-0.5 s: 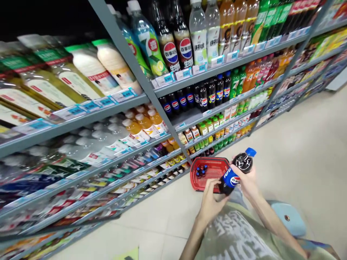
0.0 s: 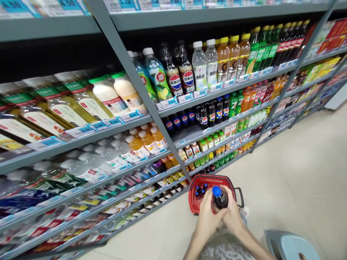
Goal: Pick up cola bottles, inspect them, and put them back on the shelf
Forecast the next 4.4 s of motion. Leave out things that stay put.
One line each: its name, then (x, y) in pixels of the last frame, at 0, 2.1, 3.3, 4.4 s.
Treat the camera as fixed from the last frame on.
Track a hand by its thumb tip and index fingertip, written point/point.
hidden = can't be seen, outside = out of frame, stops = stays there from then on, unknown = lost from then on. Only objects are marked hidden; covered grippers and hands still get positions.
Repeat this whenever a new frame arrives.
blue-label Pepsi bottle: (219, 199) (192, 122) (190, 119) (193, 116)
left hand: (223, 211)/(218, 188) (195, 120)/(190, 113) (195, 125)/(188, 120) (197, 121)/(190, 117)
right hand: (214, 206)/(219, 187) (247, 213)/(246, 204) (250, 212)/(249, 204) (251, 203)/(250, 198)

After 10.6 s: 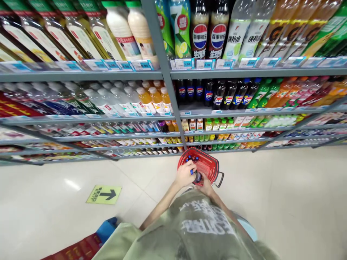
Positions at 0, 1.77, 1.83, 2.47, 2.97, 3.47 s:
blue-label Pepsi bottle: (197, 177) (200, 178) (202, 178) (210, 174) (209, 173) (201, 176)
left hand: (192, 176)/(192, 175) (196, 151)/(197, 147) (197, 151)/(197, 147) (205, 154)/(204, 148) (205, 151)/(204, 147) (201, 147)/(201, 145)
right hand: (196, 186)/(198, 173) (213, 190)/(199, 201) (215, 189)/(200, 203) (218, 194)/(214, 204) (218, 191)/(214, 201) unknown

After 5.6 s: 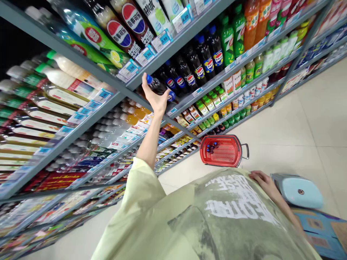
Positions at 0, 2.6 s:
blue-label Pepsi bottle: (160, 88) (170, 85)
left hand: (170, 89)/(148, 72) (177, 92)/(165, 89)
right hand: (252, 174)/(251, 173) (249, 163)/(248, 164)

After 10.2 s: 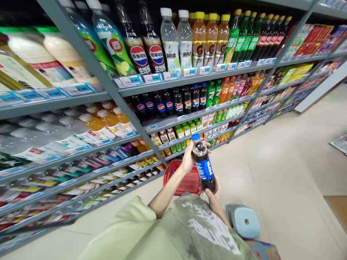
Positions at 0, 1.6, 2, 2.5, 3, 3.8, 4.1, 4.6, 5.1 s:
blue-label Pepsi bottle: (204, 165) (194, 159) (196, 160) (198, 161) (198, 160) (200, 165) (200, 165) (200, 163) (198, 163)
left hand: (193, 141)/(203, 140) (186, 134)/(193, 139) (186, 132)/(194, 138) (188, 132)/(195, 138) (191, 136)/(193, 139) (199, 141)/(195, 140) (198, 141)/(195, 140) (199, 140)/(196, 139) (195, 139)/(191, 139)

